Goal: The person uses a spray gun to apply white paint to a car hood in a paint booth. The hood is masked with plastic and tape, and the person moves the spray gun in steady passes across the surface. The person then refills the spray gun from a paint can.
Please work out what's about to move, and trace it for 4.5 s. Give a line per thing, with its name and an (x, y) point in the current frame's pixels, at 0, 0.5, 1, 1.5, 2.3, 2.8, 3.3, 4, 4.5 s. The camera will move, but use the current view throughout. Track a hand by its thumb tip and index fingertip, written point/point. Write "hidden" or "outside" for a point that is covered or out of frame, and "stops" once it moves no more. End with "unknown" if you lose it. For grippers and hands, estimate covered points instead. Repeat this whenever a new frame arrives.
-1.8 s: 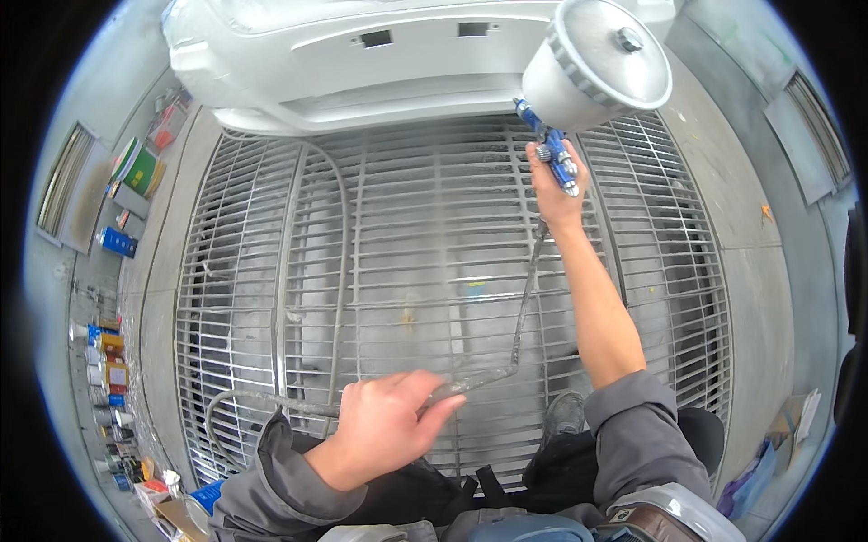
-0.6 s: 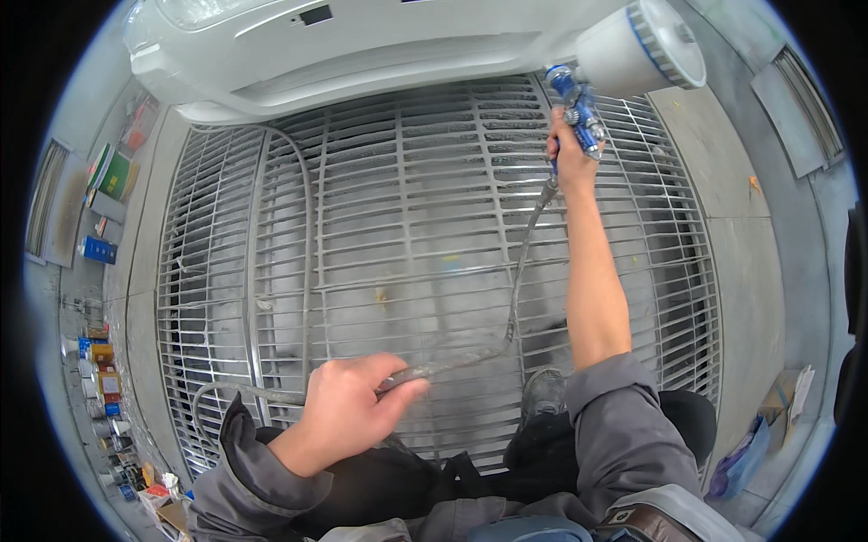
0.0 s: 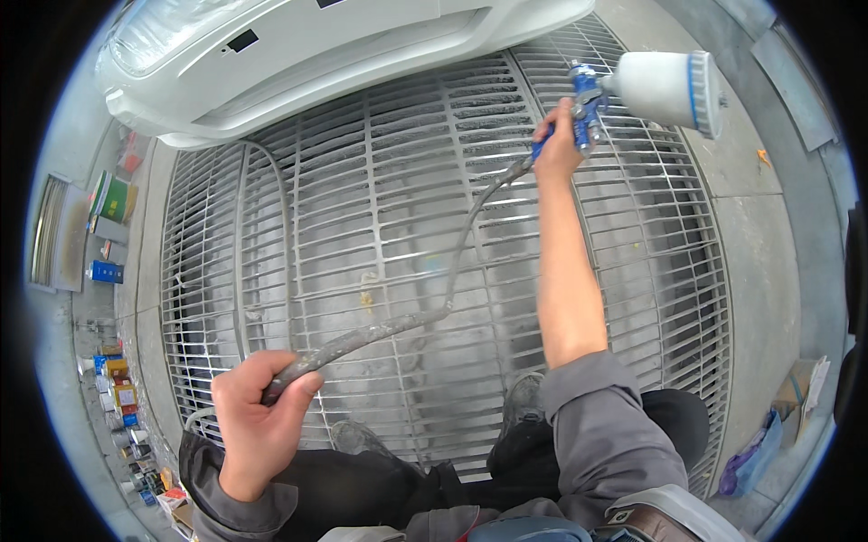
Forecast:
blue spray gun with white paint cup: (589, 95) (361, 136) (248, 187) (466, 92) (606, 13) (419, 169) (436, 147) (373, 147) (272, 187)
gray air hose: (400, 324) (264, 335) (232, 351) (305, 345) (410, 355) (233, 442) (222, 432) (221, 447) (258, 450)
left hand: (315, 377)/(298, 372) (217, 385)/(208, 392) (200, 401)/(198, 408) (251, 393)/(237, 386) (293, 376)/(299, 361) (180, 461)/(177, 450) (191, 443)/(188, 433) (197, 464)/(190, 459) (217, 471)/(213, 464)
right hand: (562, 100)/(553, 114) (341, 161)/(343, 167) (241, 209)/(248, 205) (446, 109)/(444, 124) (577, 27)/(565, 16) (400, 186)/(390, 195) (425, 156)/(419, 153) (360, 154)/(355, 153) (270, 208)/(266, 204)

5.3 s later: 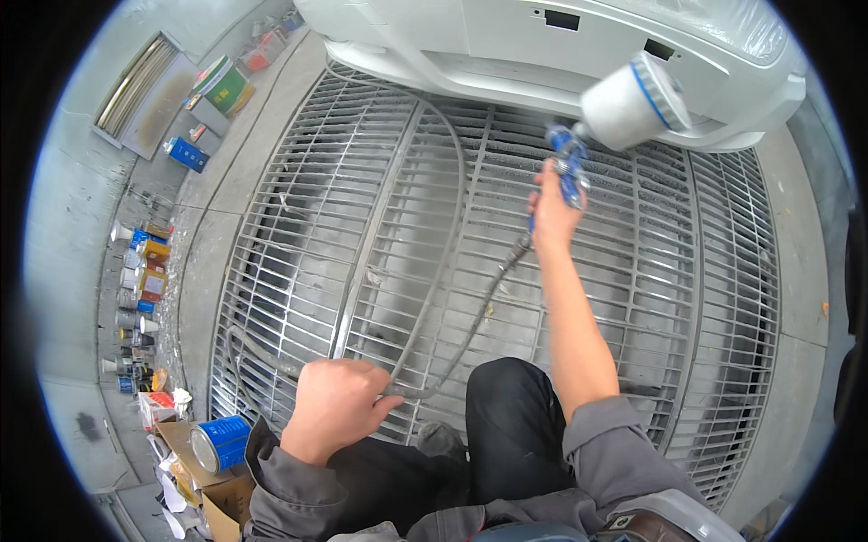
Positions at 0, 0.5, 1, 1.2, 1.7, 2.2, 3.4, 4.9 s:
blue spray gun with white paint cup: (570, 146) (509, 111) (692, 156) (739, 177) (690, 180) (695, 172) (510, 148) (480, 183)
gray air hose: (434, 388) (438, 389) (530, 395) (567, 386) (618, 395) (600, 408) (472, 376) (394, 353)
left hand: (396, 403)/(379, 390) (404, 394)/(380, 384) (483, 388)/(461, 372) (500, 384)/(482, 369) (553, 381)/(538, 364) (555, 394)/(541, 380) (422, 391)/(415, 372) (286, 395)/(276, 384)
right hand: (545, 163)/(543, 171) (486, 131)/(493, 142) (672, 173)/(675, 187) (715, 191)/(718, 195) (698, 227)/(704, 202) (685, 198)/(687, 189) (499, 172)/(508, 177) (460, 196)/(457, 204)

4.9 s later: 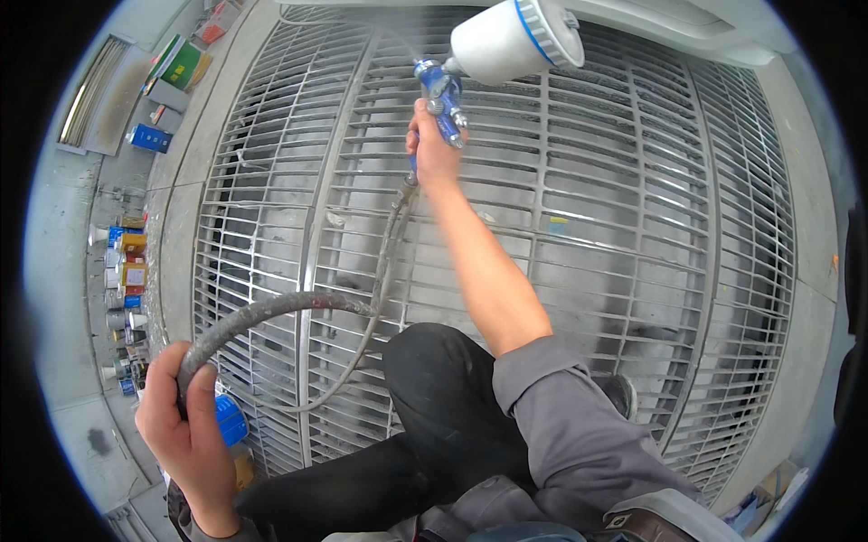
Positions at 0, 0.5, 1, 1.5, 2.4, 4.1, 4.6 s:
blue spray gun with white paint cup: (441, 84) (583, 111) (714, 155) (732, 172) (434, 72) hidden hidden
gray air hose: (332, 301) (446, 303) (632, 280) (637, 246) (410, 283) (758, 193) (781, 215)
left hand: (199, 371)/(188, 358) (263, 369)/(253, 347) (648, 332)/(620, 316) (737, 299)/(721, 270) (277, 360)/(263, 338) (768, 408)/(760, 406) (774, 357)/(768, 346)
right hand: (417, 102)/(416, 112) (559, 116)/(551, 123) (701, 147)/(691, 155) (726, 157)/(713, 162) (417, 93)/(420, 94) unknown

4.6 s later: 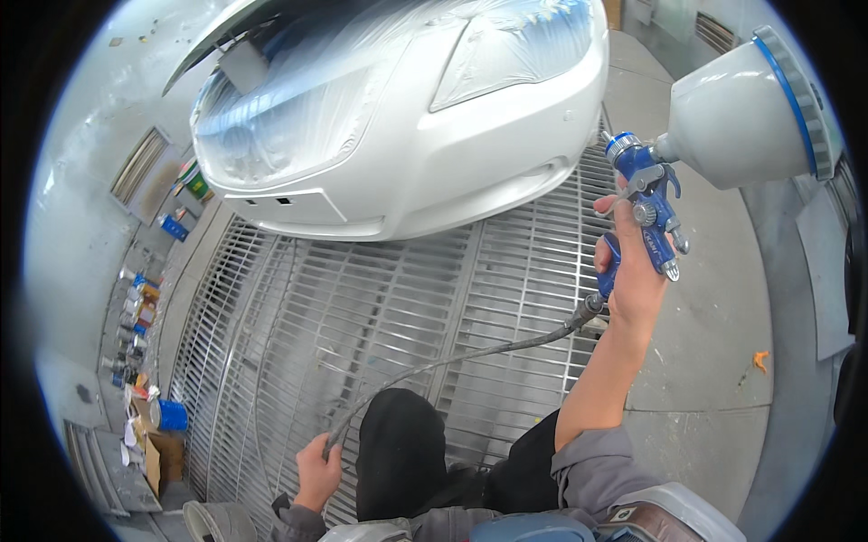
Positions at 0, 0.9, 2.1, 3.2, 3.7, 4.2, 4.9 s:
blue spray gun with white paint cup: (646, 169) (620, 63) (644, 45) (633, 43) (648, 68) (499, 139) (605, 132)
gray air hose: (441, 362) (529, 343) (653, 266) (670, 282) (620, 321) (591, 362) (613, 354)
left hand: (337, 448)/(329, 437) (423, 420)/(426, 402) (563, 382)/(557, 361) (581, 368)/(576, 353) (533, 383)/(523, 379) (544, 396)/(534, 398) (565, 392)/(556, 390)
right hand: (621, 198)/(624, 178) (609, 99)/(622, 121) (647, 64)/(657, 77) (638, 63)/(648, 73) (639, 93)/(648, 104) (501, 177)/(515, 179) (599, 161)/(610, 177)

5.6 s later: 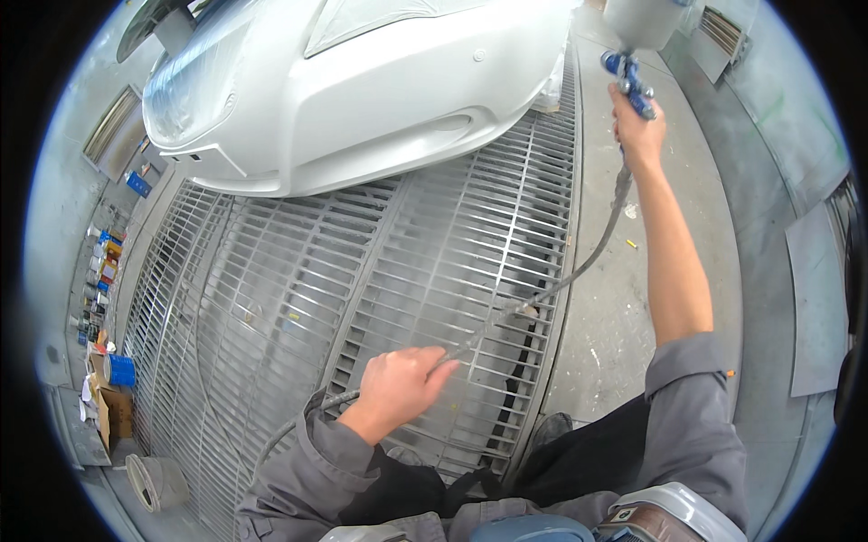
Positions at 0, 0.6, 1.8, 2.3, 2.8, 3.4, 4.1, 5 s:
blue spray gun with white paint cup: (627, 68) (394, 141) (629, 98) (541, 144) (367, 208) (549, 167) (535, 196) (356, 241)
gray air hose: (522, 306) (455, 338) (527, 299) (477, 333) (406, 369) (482, 340) (446, 316) (356, 381)
left hand: (455, 365)/(437, 364) (425, 394)/(407, 396) (467, 369)/(456, 353) (458, 380)/(434, 380) (415, 397)/(394, 399) (475, 388)/(455, 386) (412, 371)/(398, 365) (355, 410)/(339, 404)
right hand: (609, 83)/(618, 106) (385, 178)/(400, 163) (614, 116)/(615, 136) (526, 170)/(532, 173) (362, 235)/(372, 224) (532, 190)/(535, 198) (519, 208)/(512, 218) (346, 260)/(352, 249)

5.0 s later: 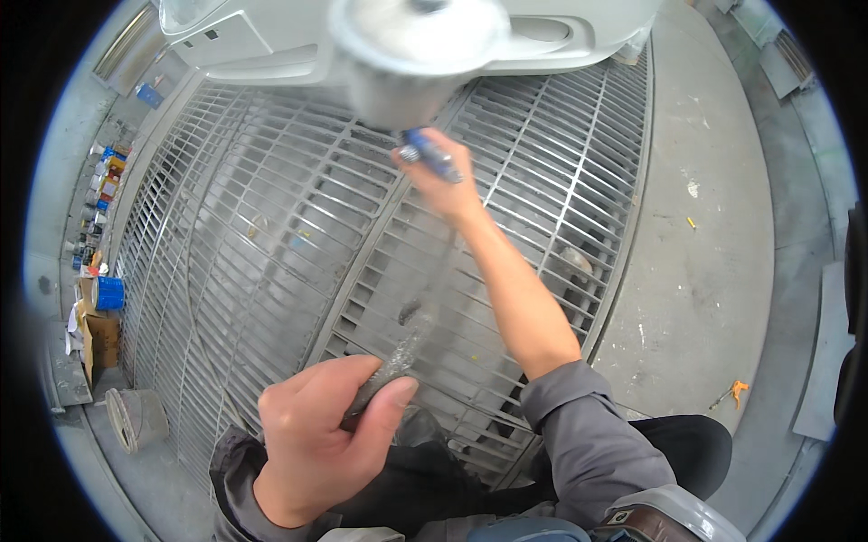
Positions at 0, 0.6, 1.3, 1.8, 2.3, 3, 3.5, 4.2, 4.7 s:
blue spray gun with white paint cup: (414, 135) (649, 109) (560, 84) (374, 94) (520, 99) (674, 125) (508, 147) (446, 138) (622, 139)
gray air hose: (411, 339) (520, 284) (488, 308) (392, 330) (462, 335) (548, 258) (407, 274) (281, 274) (445, 281)
left hand: (405, 387)/(378, 375) (481, 359)/(455, 347) (451, 359)/(424, 352) (384, 383)/(364, 376) (434, 384)/(405, 378) (487, 357)/(455, 346) (349, 349)/(315, 352) (252, 335)/(237, 331) (268, 378)/(264, 381)
right hand: (396, 157)/(406, 145) (627, 123)/(628, 137) (545, 107)/(556, 112) (371, 127)/(386, 122) (504, 127)/(511, 140) (650, 125)/(646, 138) (486, 161)/(484, 182) (429, 157)/(430, 174) (602, 142)/(594, 158)

